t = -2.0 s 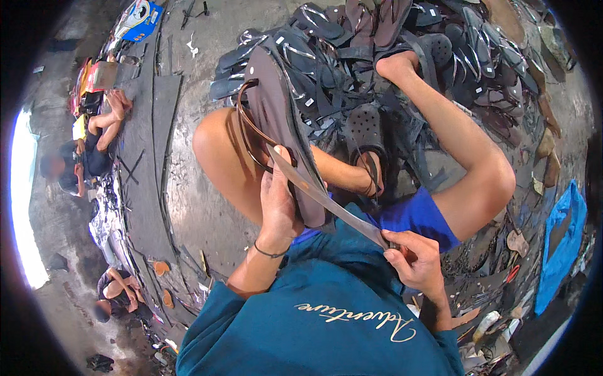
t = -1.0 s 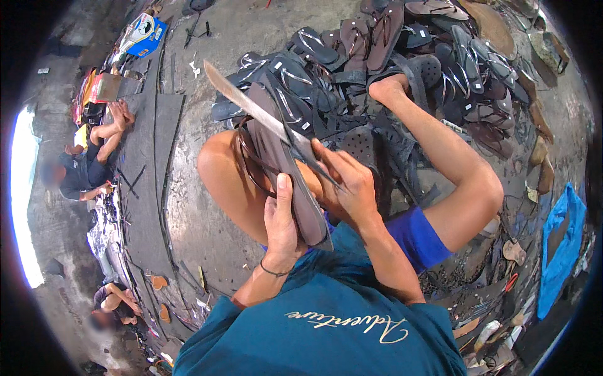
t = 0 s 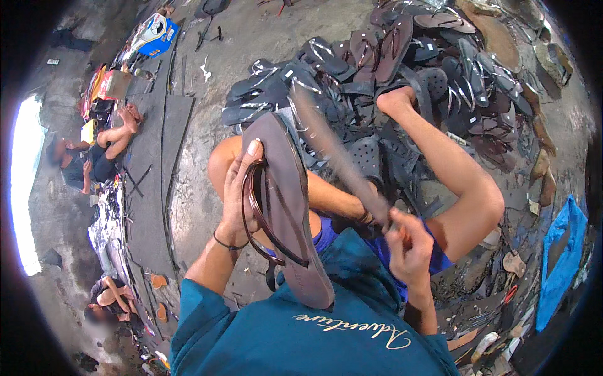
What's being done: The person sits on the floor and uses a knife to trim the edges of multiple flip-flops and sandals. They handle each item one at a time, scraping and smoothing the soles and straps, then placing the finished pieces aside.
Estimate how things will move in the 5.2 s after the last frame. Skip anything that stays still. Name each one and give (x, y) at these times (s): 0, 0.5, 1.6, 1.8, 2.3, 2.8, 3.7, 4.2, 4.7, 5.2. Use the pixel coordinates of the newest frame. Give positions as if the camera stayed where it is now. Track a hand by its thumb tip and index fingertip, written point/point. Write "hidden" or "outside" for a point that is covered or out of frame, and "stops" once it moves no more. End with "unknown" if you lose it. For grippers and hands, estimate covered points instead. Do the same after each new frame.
long knife with orange handle: (351, 174) (326, 219) (342, 227) (341, 251) (344, 260) (408, 176) (367, 175) (366, 120) (355, 214) (337, 182)
brown flip-flop: (285, 207) (286, 214) (287, 230) (291, 247) (298, 252) (283, 208) (312, 131) (315, 166) (300, 173) (299, 193)
left hand: (254, 146)/(266, 143) (251, 158)/(259, 150) (289, 222)/(290, 177) (294, 242)/(295, 196) (301, 247)/(306, 208) (255, 219)/(261, 170) (319, 144)/(326, 133) (323, 185)/(327, 169) (313, 205)/(308, 183) (314, 242)/(310, 212)
right hand: (386, 231)/(394, 212) (358, 262)/(364, 243) (381, 266)/(386, 246) (383, 286)/(387, 268) (386, 285)/(391, 269) (412, 219)/(411, 196) (379, 238)/(388, 221) (383, 182)/(388, 164) (385, 261)/(391, 244) (351, 208)/(348, 199)

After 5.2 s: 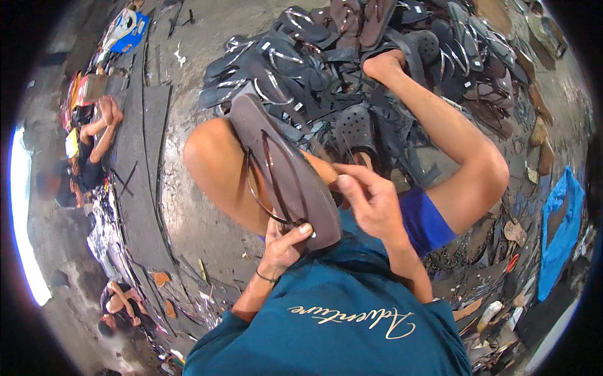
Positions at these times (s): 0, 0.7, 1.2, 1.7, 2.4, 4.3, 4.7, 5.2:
long knife with orange handle: (325, 158) (298, 145) (310, 101) (306, 204) (291, 177) (327, 176) (488, 53) (470, 213)
brown flip-flop: (285, 174) (284, 178) (295, 194) (271, 224) (288, 225) (284, 167) (431, 4) hidden
left hand: (307, 225)/(299, 192) (295, 226)/(289, 197) (272, 154)/(278, 140) (234, 163)/(254, 153) (294, 195)/(299, 175) (305, 189)/(320, 176) (364, 127)/(357, 113) (258, 64)/(236, 55)
right hand: (343, 184)/(339, 175) (322, 174)/(323, 157) (326, 157)/(330, 139) (346, 235)/(350, 215) (368, 211)/(369, 181) (361, 211)/(358, 194) (489, 61)/(463, 63) (467, 216)/(461, 215)

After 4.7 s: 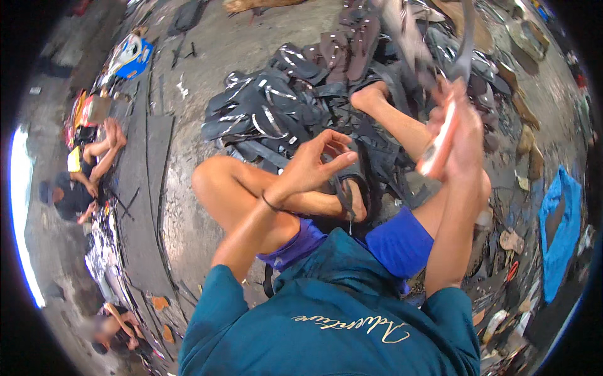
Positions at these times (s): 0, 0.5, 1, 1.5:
long knife with orange handle: (461, 75) (465, 229) (472, 260) (437, 233)
black flip-flop: (264, 118) (271, 119) (285, 116) (210, 42)
left hand: (353, 156)/(348, 144) (257, 98)/(237, 89) (264, 92)/(256, 89) (192, 80)/(197, 80)
right hand: (461, 83)/(439, 88) (462, 232)/(456, 233) (463, 265)/(466, 264) (428, 252)/(440, 244)

